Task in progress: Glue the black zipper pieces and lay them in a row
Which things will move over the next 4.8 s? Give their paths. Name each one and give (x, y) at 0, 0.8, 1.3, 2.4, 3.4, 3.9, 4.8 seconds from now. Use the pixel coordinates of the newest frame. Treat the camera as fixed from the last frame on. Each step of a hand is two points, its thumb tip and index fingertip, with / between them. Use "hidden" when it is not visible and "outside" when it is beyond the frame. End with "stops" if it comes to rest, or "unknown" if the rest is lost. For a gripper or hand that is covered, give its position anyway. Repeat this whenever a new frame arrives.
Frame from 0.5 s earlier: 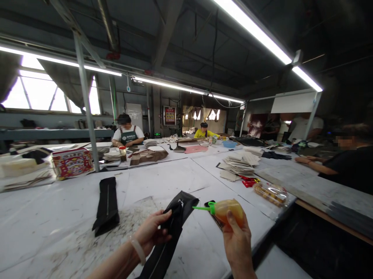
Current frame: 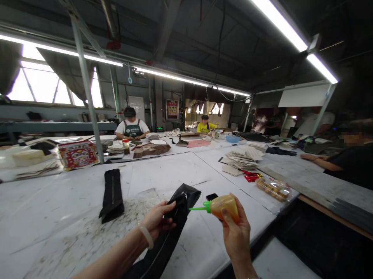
amber glue bottle with green nozzle: (223, 208) (205, 237) (201, 231) stops
black zipper piece: (166, 236) (158, 238) (161, 235) (181, 236) (182, 235) (177, 243) (172, 240)
left hand: (177, 203)/(173, 205) (156, 251)/(149, 232) (164, 235)/(160, 232) (182, 240)/(188, 241) (195, 257)/(194, 245) (184, 263)/(182, 258) (180, 278)/(184, 245)
right hand: (224, 207)/(232, 195) (212, 228)/(201, 231) (196, 233)/(203, 223) (189, 264)/(187, 268) (201, 261)/(208, 251) unknown

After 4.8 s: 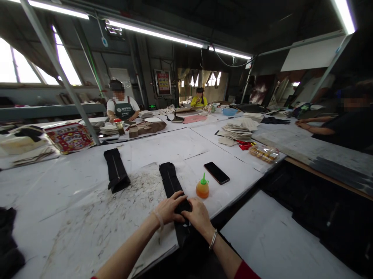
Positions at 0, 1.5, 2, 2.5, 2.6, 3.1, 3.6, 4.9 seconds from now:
amber glue bottle with green nozzle: (202, 188) (207, 189) (197, 185) (193, 181) (193, 181) (194, 182) (199, 183) (220, 178)
black zipper piece: (176, 198) (171, 211) (170, 211) (169, 211) (170, 211) (168, 210) (168, 210) (174, 197)
left hand: (185, 221)/(187, 201) (181, 192)/(179, 186) unknown
right hand: (184, 212)/(186, 206) (210, 188)/(209, 177) (196, 186)/(197, 171) (191, 183)/(192, 168) (192, 182)/(192, 168) (194, 182)/(193, 170) (200, 182)/(197, 171) (224, 172)/(219, 169)

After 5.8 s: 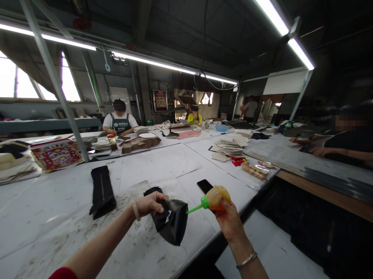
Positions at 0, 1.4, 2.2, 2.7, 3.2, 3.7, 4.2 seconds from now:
amber glue bottle with green nozzle: (216, 199) (231, 200) (236, 191) (231, 191) (224, 193) (216, 208) (196, 223)
black zipper piece: (166, 216) (167, 199) (172, 201) (170, 204) (171, 204) (152, 211) (143, 228)
left hand: (164, 212)/(164, 209) (177, 185)/(173, 189) (181, 182)/(176, 184) (183, 181)/(177, 184) (184, 181)/(177, 184) (171, 174)/(165, 178) (152, 184)/(153, 187)
right hand: (221, 195)/(218, 189) (237, 196)/(230, 192) (238, 189)/(237, 186) (232, 190)/(237, 183) (225, 193)/(234, 184) (223, 199)/(213, 201) (203, 216)/(194, 216)

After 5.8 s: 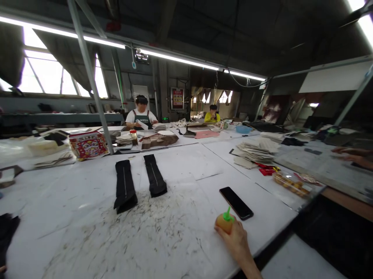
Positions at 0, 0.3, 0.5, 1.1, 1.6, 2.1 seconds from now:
amber glue bottle with green nozzle: (225, 223) (225, 223) (229, 220) (237, 222) (239, 228) (239, 228)
black zipper piece: hidden hidden hidden (153, 236) (211, 256) (220, 258)
right hand: (220, 225)/(226, 214) (219, 225)/(226, 217) (222, 222)/(230, 215) (230, 224)/(237, 217) (233, 274)/(230, 259) outside

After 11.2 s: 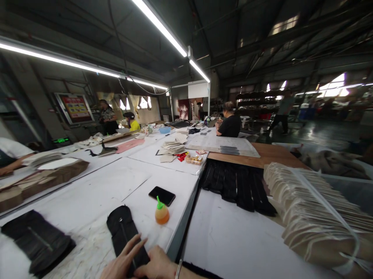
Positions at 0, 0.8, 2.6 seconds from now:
black zipper piece: (129, 246) (123, 248) (123, 264)
left hand: outside/(148, 245) outside/(142, 273) outside/(136, 268)
right hand: (137, 278)/(140, 271) (162, 220)/(163, 204) unknown

